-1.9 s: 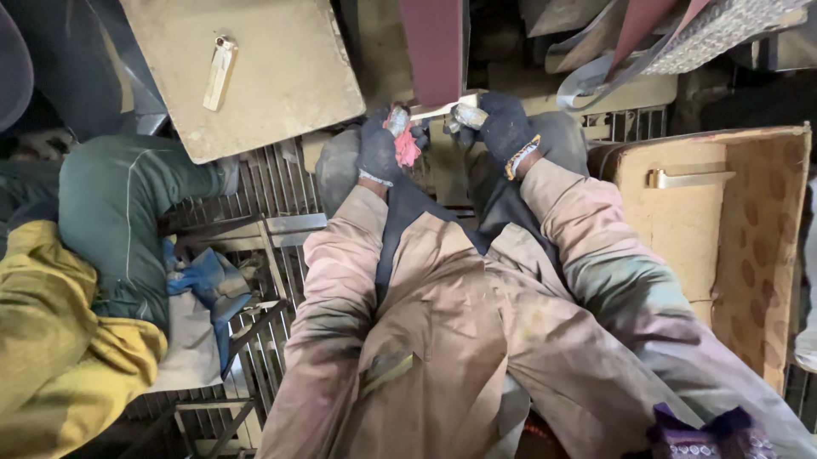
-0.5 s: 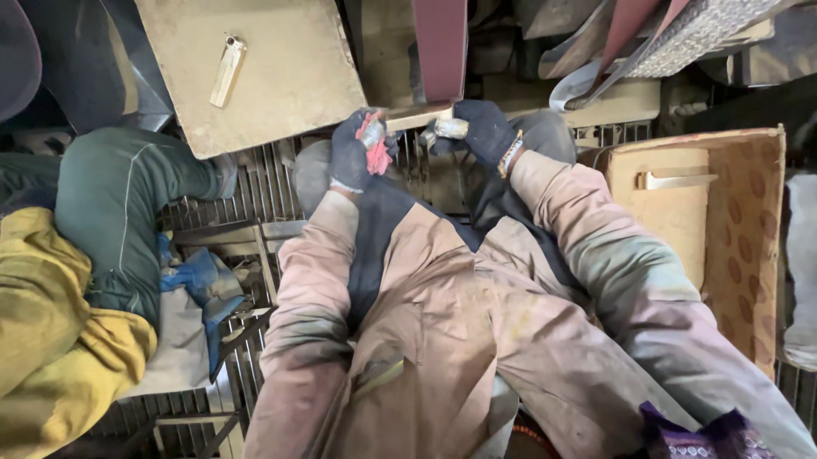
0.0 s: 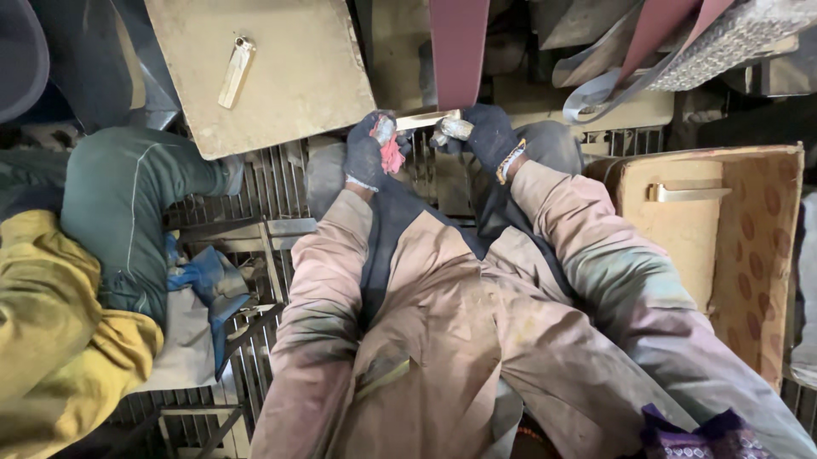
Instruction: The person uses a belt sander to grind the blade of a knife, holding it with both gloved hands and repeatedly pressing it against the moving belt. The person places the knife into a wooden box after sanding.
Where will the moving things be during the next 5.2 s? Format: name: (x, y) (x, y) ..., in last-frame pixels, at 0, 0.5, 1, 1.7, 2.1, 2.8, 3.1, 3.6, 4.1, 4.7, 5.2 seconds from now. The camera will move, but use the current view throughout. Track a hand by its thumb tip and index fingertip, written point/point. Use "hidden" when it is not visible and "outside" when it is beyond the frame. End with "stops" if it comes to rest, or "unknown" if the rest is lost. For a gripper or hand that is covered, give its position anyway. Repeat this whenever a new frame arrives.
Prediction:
brass lever handle: (425, 120) (421, 117) (429, 117) (433, 119) (430, 118) (437, 120) (447, 121) (453, 122) (453, 122) (476, 192) (472, 126)
left hand: (386, 121)/(391, 121) (384, 125)/(388, 120) (389, 121)/(392, 117) (392, 130)/(394, 117) (395, 126)/(403, 124) (398, 128)/(407, 124) (408, 127)/(408, 127) (407, 128)/(411, 120) (411, 126)/(416, 123) (424, 209)/(424, 182) (421, 148)/(425, 134)
right hand: (447, 121)/(442, 125) (446, 114)/(444, 119) (450, 120)/(448, 126) (458, 124)/(455, 122) (457, 119)/(454, 121) (462, 119)/(459, 123) (470, 126)/(466, 126) (474, 125)/(470, 124) (475, 119)/(474, 117) (501, 210)/(497, 179) (504, 146)/(502, 129)

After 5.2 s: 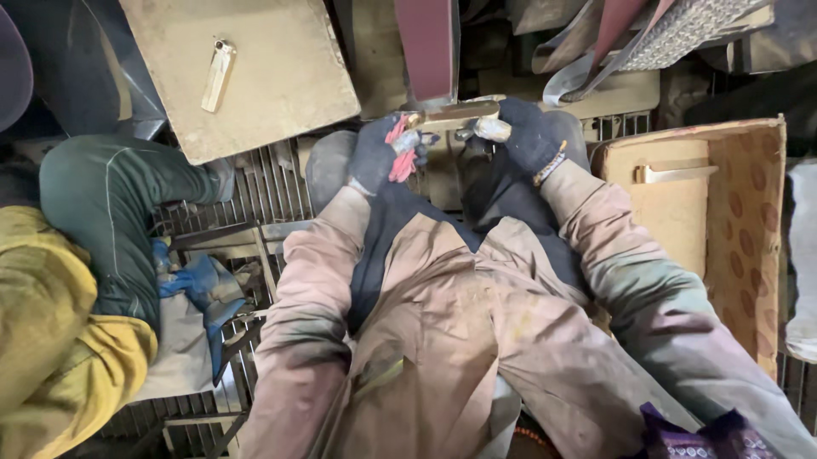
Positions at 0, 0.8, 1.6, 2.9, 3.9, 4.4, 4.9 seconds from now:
brass lever handle: (453, 111) (449, 106) (441, 103) (449, 166) (419, 116) (411, 113) (406, 111)
left hand: (405, 137)/(408, 124) (409, 120)/(417, 112) (397, 122)/(404, 124) (395, 202)/(399, 190) (376, 130)/(379, 129) (368, 114)/(374, 116) (369, 117)/(372, 118)
right hand: (484, 128)/(482, 112) (470, 101)/(468, 97) (466, 103)/(465, 102) (475, 168)/(471, 154) (446, 124)/(448, 116) (433, 113)/(429, 119) (427, 111)/(427, 118)

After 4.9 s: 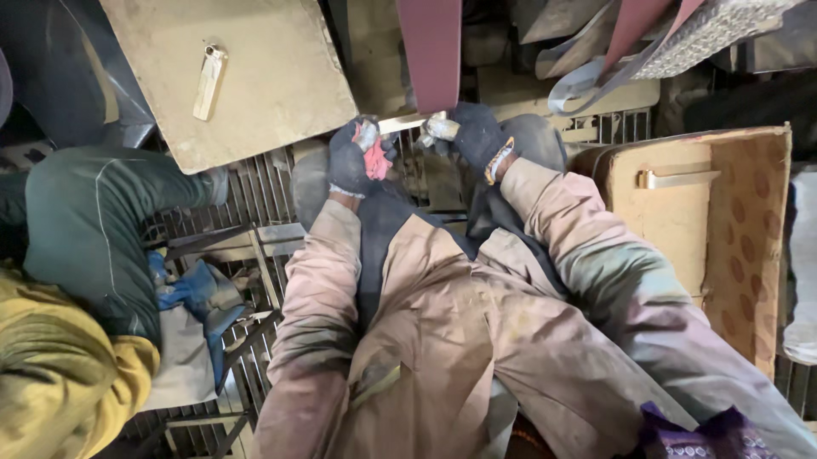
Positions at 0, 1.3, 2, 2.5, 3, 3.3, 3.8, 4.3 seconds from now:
brass lever handle: (408, 122) (461, 211) (468, 215) (461, 208) (448, 203) (449, 152) (448, 116) (452, 113)
left hand: (370, 128)/(373, 129) (429, 258)/(427, 239) (442, 265)/(437, 236) (406, 246)/(408, 234) (404, 239)/(398, 210) (399, 174)/(400, 155) (403, 127)/(403, 122) (407, 129)/(405, 121)
right hand: (431, 124)/(430, 131) (496, 212)/(466, 169) (498, 215)/(470, 195) (499, 215)/(465, 171) (484, 214)/(462, 182) (488, 162)/(482, 126) (479, 127)/(476, 101) (480, 129)/(477, 104)

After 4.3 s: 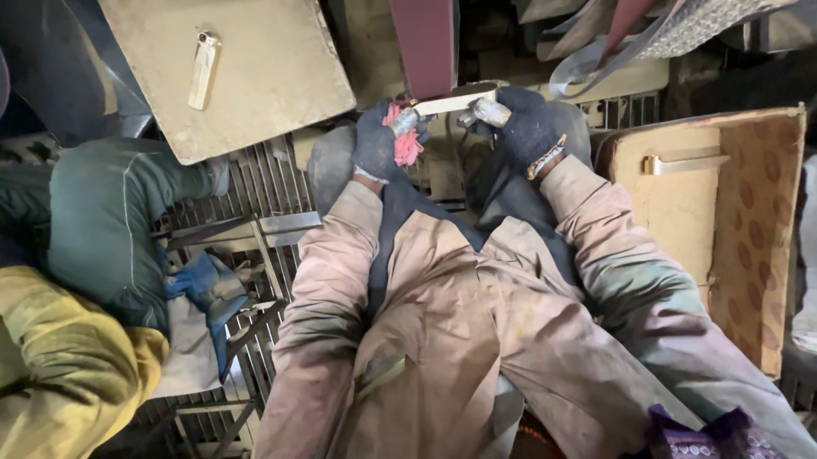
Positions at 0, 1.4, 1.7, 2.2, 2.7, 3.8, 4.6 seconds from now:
brass lever handle: (452, 102) (501, 175) (616, 170) (694, 186) (686, 195) stops
brass lever handle: (203, 71) (203, 71) (203, 71) (203, 71) (203, 71) (209, 68) (246, 125)
left hand: (407, 119)/(404, 111) (395, 146)/(421, 147) (393, 149)/(413, 146) (401, 147)/(414, 141) (388, 146)/(398, 145) (205, 100)/(195, 92) (262, 155)/(259, 147)
right hand: (480, 117)/(476, 92) (520, 235)/(503, 213) (624, 222)/(606, 195) (687, 219)/(687, 189) (558, 173)/(549, 163) (502, 136)/(505, 133) (503, 137)/(505, 131)

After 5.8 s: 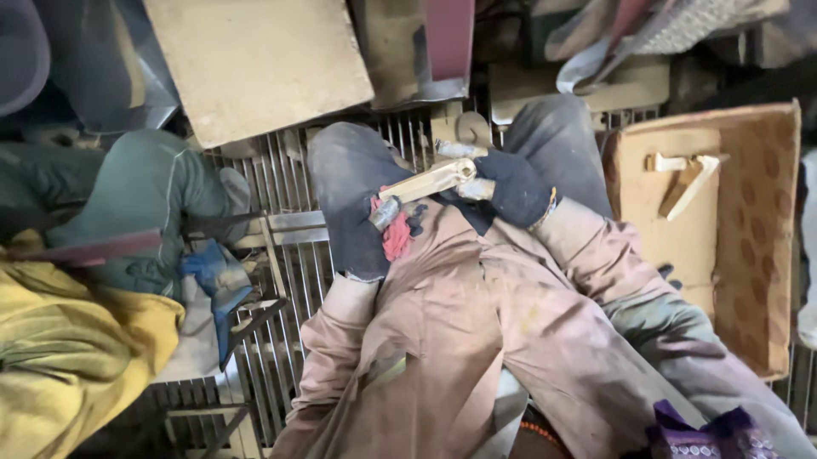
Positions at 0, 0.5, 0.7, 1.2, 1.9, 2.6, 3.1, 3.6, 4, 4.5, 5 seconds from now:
brass lever handle: (428, 181) (445, 177) (445, 177) (447, 177) (446, 177) (449, 178) (448, 180) (453, 183) (442, 177) (425, 101) (419, 93)
left hand: (389, 204)/(396, 205) (402, 206)/(410, 198) (400, 204)/(411, 193) (408, 203)/(415, 197) (402, 198)/(411, 192) (408, 200)/(411, 188) (387, 194)/(411, 186) (404, 197)/(410, 192) (395, 196)/(396, 184) (390, 117)/(394, 119) (390, 106)/(393, 108)
right hand: (462, 190)/(441, 164) (476, 185)/(460, 148) (475, 183)/(460, 147) (480, 185)/(460, 150) (481, 184)/(461, 144) (482, 183)/(459, 154) (479, 189)/(459, 147) (480, 182)/(460, 167) (481, 182)/(459, 161) (454, 98)/(444, 100) (444, 91)/(441, 99)

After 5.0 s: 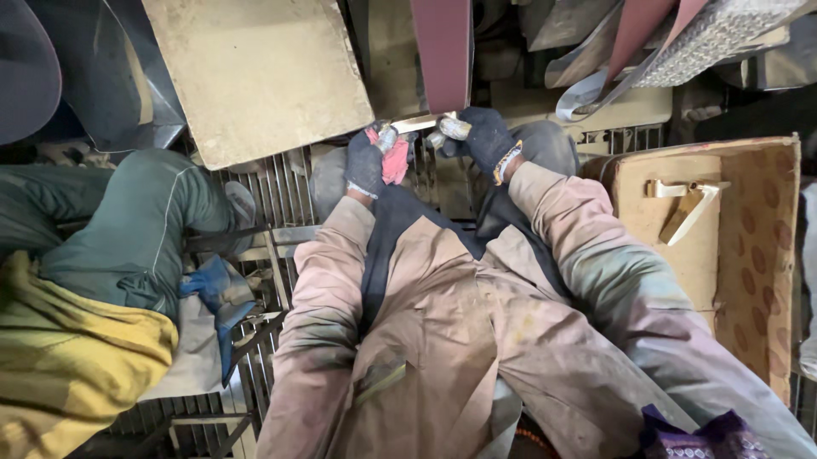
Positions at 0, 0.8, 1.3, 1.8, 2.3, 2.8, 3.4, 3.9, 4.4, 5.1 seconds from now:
brass lever handle: (420, 122) (440, 120) (462, 115) (455, 159) (427, 133) (422, 126) (417, 123) (425, 124) (429, 121) (437, 122)
left hand: (392, 132)/(395, 134) (406, 131)/(407, 137) (423, 128)/(415, 131) (398, 177)/(394, 163) (377, 146)/(373, 123) (386, 138)/(387, 136) (391, 131)/(390, 134) (392, 133)/(391, 131) (392, 129)/(396, 130) (393, 127)/(399, 127)
right hand: (445, 121)/(442, 128) (462, 117)/(460, 124) (482, 116)/(475, 117) (483, 181)/(478, 170) (451, 153)/(453, 143) (442, 132)/(436, 133) (441, 123)/(437, 123) (445, 130)/(441, 129) (448, 120)/(443, 127) (454, 124)/(449, 128)

